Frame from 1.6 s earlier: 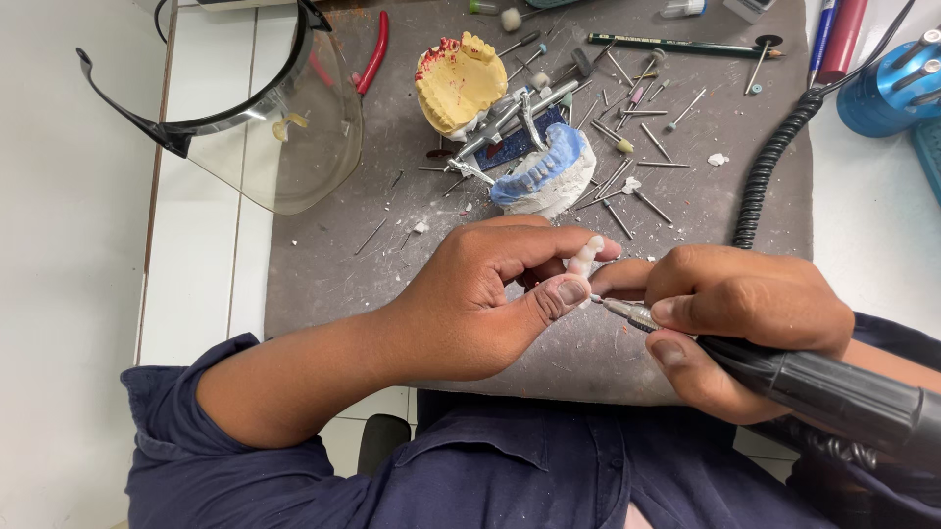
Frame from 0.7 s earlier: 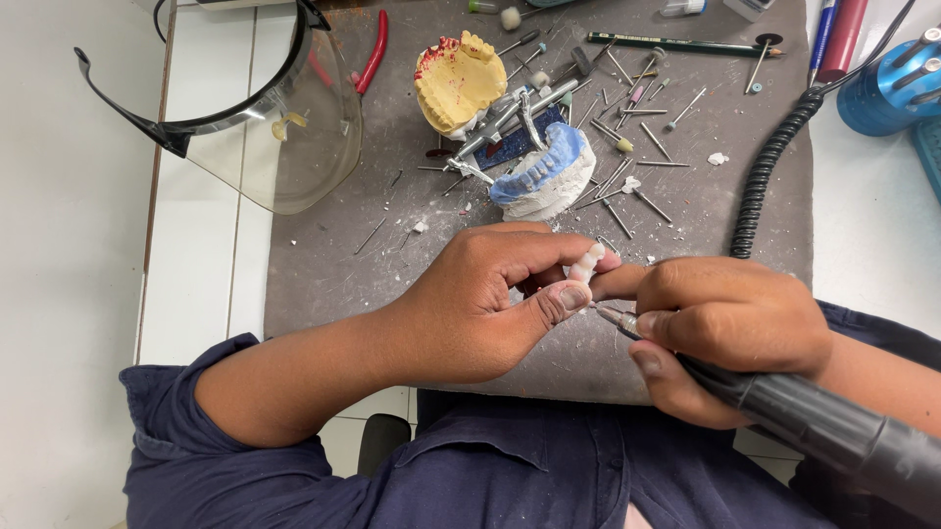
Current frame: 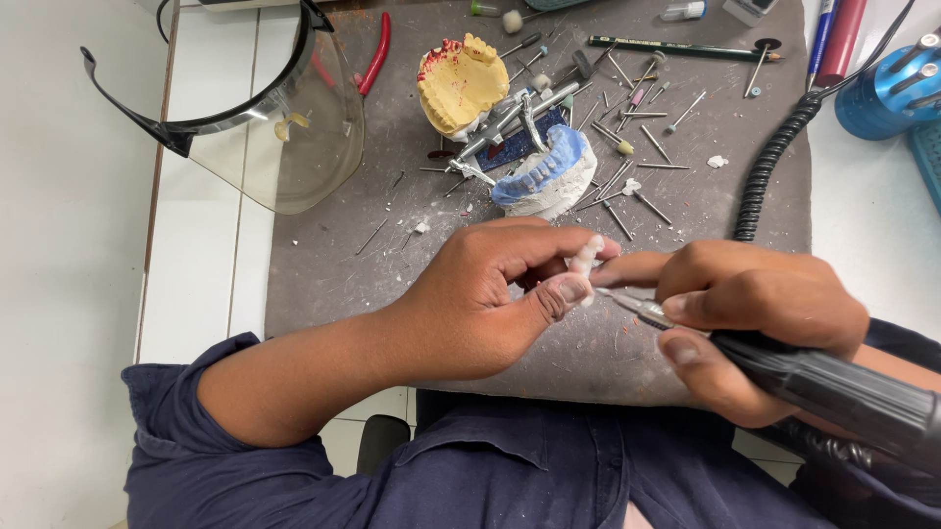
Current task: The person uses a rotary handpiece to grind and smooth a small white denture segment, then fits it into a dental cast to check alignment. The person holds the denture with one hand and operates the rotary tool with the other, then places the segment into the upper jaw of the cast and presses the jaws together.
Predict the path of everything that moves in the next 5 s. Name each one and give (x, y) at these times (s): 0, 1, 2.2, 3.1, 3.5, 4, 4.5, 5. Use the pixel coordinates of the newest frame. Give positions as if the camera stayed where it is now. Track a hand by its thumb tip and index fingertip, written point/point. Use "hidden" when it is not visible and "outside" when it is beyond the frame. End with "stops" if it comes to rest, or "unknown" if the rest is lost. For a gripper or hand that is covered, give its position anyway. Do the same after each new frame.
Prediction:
small white denture segment: (584, 267) (459, 275) (609, 319) (566, 317) (575, 316) (567, 317) (555, 296) (548, 258)
black rotary handpiece: (801, 376) (790, 301) (886, 306) (911, 277) (857, 297) (821, 305) (825, 292) (812, 284)
left hand: (580, 286)/(608, 248) (433, 269)/(434, 273) (613, 334)/(612, 308) (577, 344)/(557, 285) (586, 344)/(567, 283) (568, 341)/(566, 291) (564, 320)/(551, 278) (544, 282)/(546, 247)
right hand: (665, 325)/(681, 311) (728, 271)/(740, 239) (777, 243)/(812, 228) (844, 222)/(885, 186) (771, 245)/(832, 221) (731, 275)/(773, 249) (738, 286)/(757, 242) (719, 273)/(735, 217)

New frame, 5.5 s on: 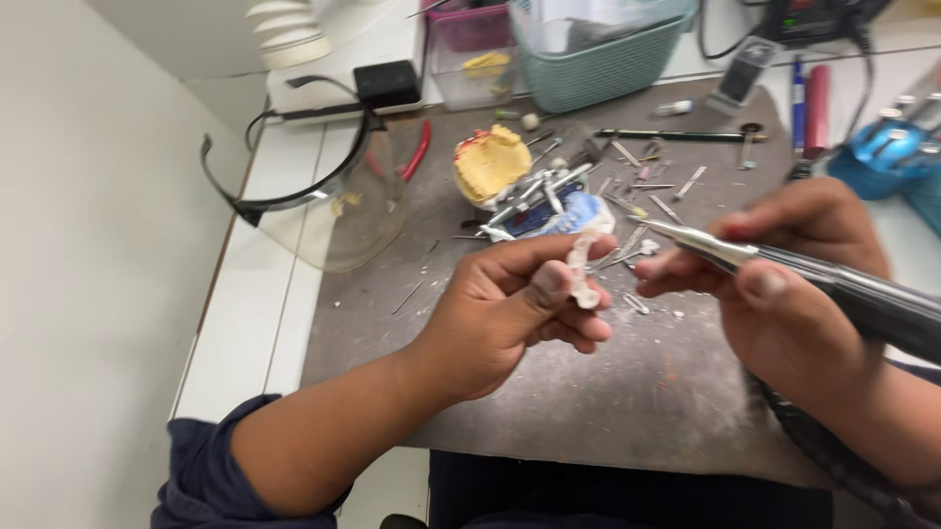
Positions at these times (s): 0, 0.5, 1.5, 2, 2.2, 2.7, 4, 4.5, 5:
small white denture segment: (579, 269) (592, 281) (612, 293) (611, 295) (611, 296) (607, 296) (610, 296) (616, 303) (616, 301)
black rotary handpiece: (809, 284) (804, 357) (784, 376) (787, 378) (787, 390) (790, 385) (805, 370) (791, 394) (785, 410)
left hand: (552, 272)/(600, 246) (576, 287)/(617, 260) (599, 303)/(625, 282) (602, 311)/(626, 285) (602, 310)/(627, 284) (588, 297)/(626, 281) (591, 302)/(628, 282) (604, 313)/(630, 291) (610, 317)/(631, 289)
right hand: (746, 273)/(743, 238) (725, 329)/(738, 289) (686, 360)/(706, 313) (694, 359)/(717, 323) (696, 367)/(715, 333) (708, 364)/(714, 314) (739, 353)/(735, 315) (694, 375)/(708, 319) (690, 387)/(709, 344)

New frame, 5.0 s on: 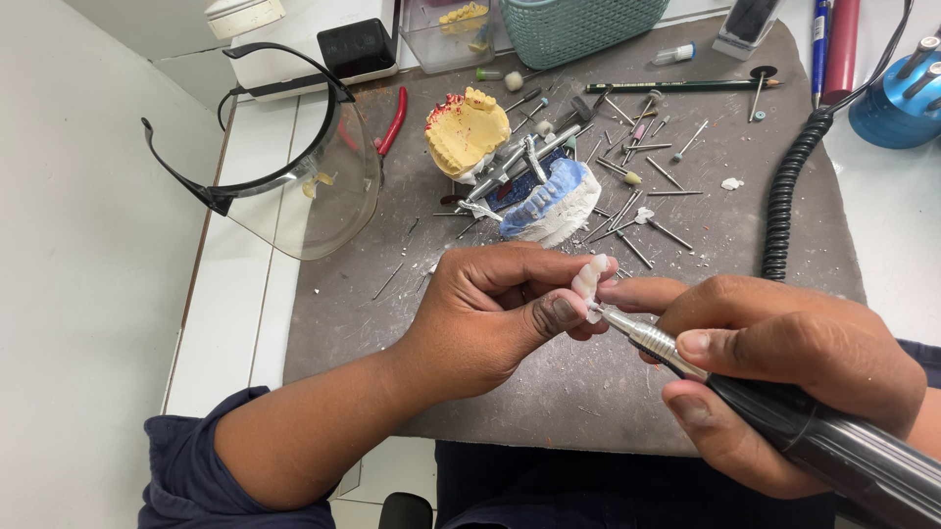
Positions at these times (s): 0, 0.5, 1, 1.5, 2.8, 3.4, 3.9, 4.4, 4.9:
black rotary handpiece: (779, 414) (779, 407) (792, 405) (775, 419) (790, 379) (791, 374) (798, 387) (788, 382) (804, 381)
left hand: (579, 306)/(607, 272) (583, 303)/(612, 271) (564, 297)/(614, 275) (577, 305)/(615, 275) (575, 298)/(601, 287) (575, 300)/(601, 288) (568, 297)/(597, 294) stops
right hand: (672, 384)/(691, 337) (680, 380)/(696, 336) (697, 381)/(710, 321) (680, 383)/(702, 333) (689, 344)/(707, 287) (688, 340)/(703, 290) (693, 345)/(707, 292) (680, 341)/(710, 297) (693, 346)/(716, 300)

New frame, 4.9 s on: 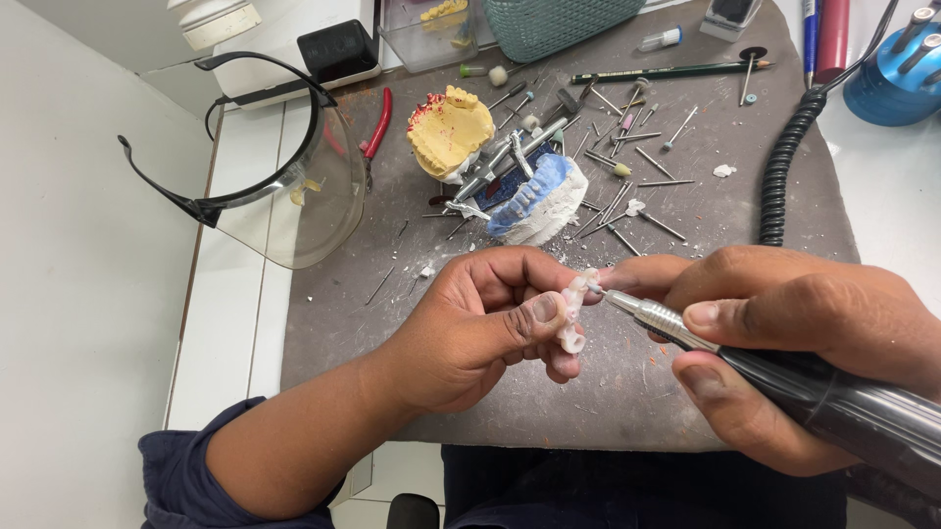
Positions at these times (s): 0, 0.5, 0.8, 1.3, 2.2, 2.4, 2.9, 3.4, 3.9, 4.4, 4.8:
black rotary handpiece: (787, 382) (768, 388) (768, 392) (772, 382) (762, 392) (757, 389) (775, 384) (765, 373) (767, 367) (765, 382) (791, 362)
right hand: (675, 348)/(694, 300) (659, 356)/(679, 308) (657, 351)/(674, 310) (666, 342)/(687, 296) (653, 350)/(678, 305) (648, 354)/(667, 315) (668, 354)/(689, 314) (657, 345)/(669, 311) (659, 336)/(670, 315) (656, 345)/(673, 323) (684, 331)/(699, 292)

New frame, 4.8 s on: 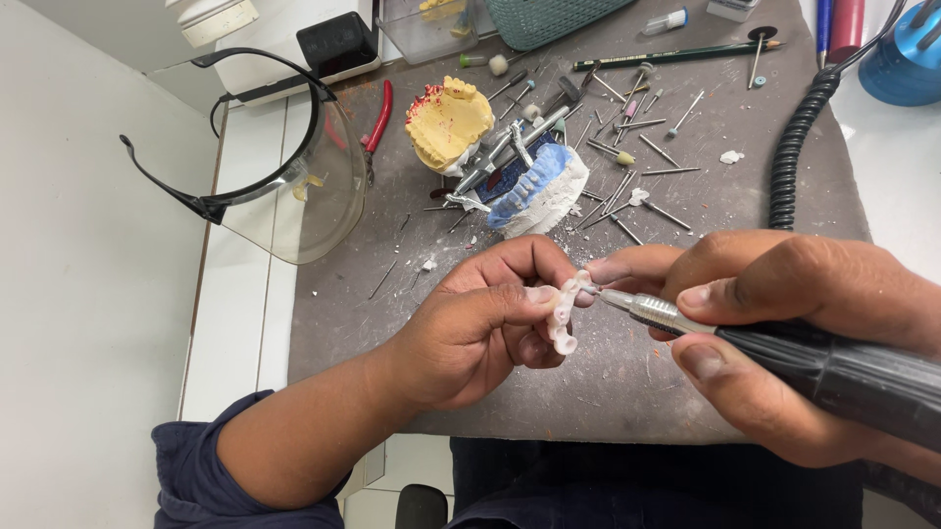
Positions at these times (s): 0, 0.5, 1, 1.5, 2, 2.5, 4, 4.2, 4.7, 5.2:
small white denture segment: (563, 310) (570, 312) (569, 319) (570, 324) (569, 329) (567, 332) (568, 325) (569, 326) (565, 328) (572, 318)
black rotary handpiece: (787, 356) (764, 390) (771, 399) (773, 382) (779, 371) (773, 386) (772, 387) (774, 385) (788, 382) (795, 352)
left hand: (546, 295)/(568, 293) (550, 298)/(568, 297) (548, 300)/(563, 302) (554, 305)/(565, 304) (556, 308)/(571, 314) (555, 310)/(569, 315) (554, 305)/(572, 307) (553, 305)/(571, 308) (547, 306)/(572, 305) (550, 309)/(573, 298)
right hand: (679, 324)/(693, 285) (652, 353)/(672, 312) (656, 345)/(681, 309) (661, 344)/(676, 315) (667, 344)/(678, 310) (671, 350)/(688, 325) (660, 351)/(678, 320) (656, 351)/(677, 325) (688, 358)/(698, 331) (712, 330)/(711, 285)

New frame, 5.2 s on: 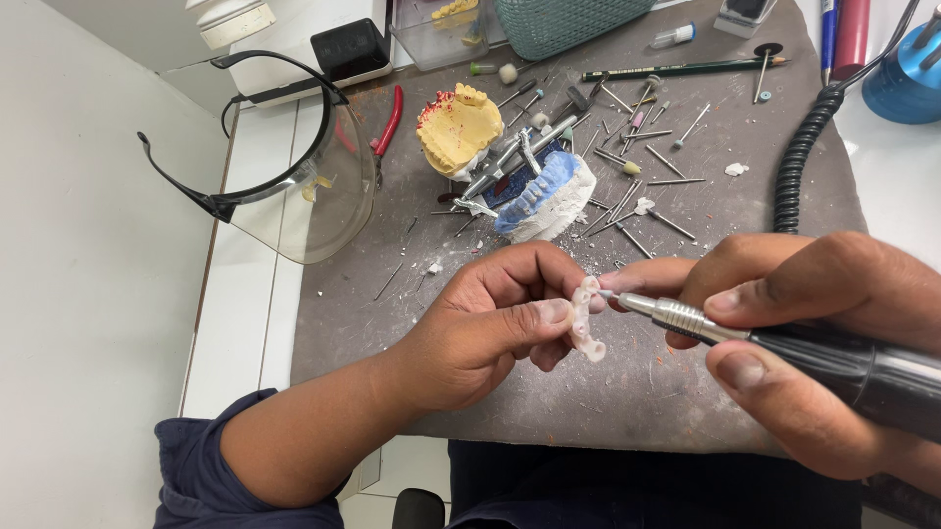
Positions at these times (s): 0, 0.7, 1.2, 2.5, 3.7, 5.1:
small white denture segment: (581, 319) (577, 327) (578, 333) (580, 336) (585, 322) (601, 359)
black rotary handpiece: (801, 354) (784, 384) (789, 393) (800, 413) (797, 384) (823, 336)
left hand: (559, 309)/(581, 300) (550, 319)/(580, 321) (549, 322)/(578, 327) (554, 329)/(582, 326) (574, 339)/(579, 334) (591, 360)/(597, 355)
right hand: (720, 333)/(720, 288) (725, 364)/(729, 307) (714, 354)/(696, 357) (716, 344)/(681, 339) (715, 357)/(710, 311) (744, 329)/(735, 314)

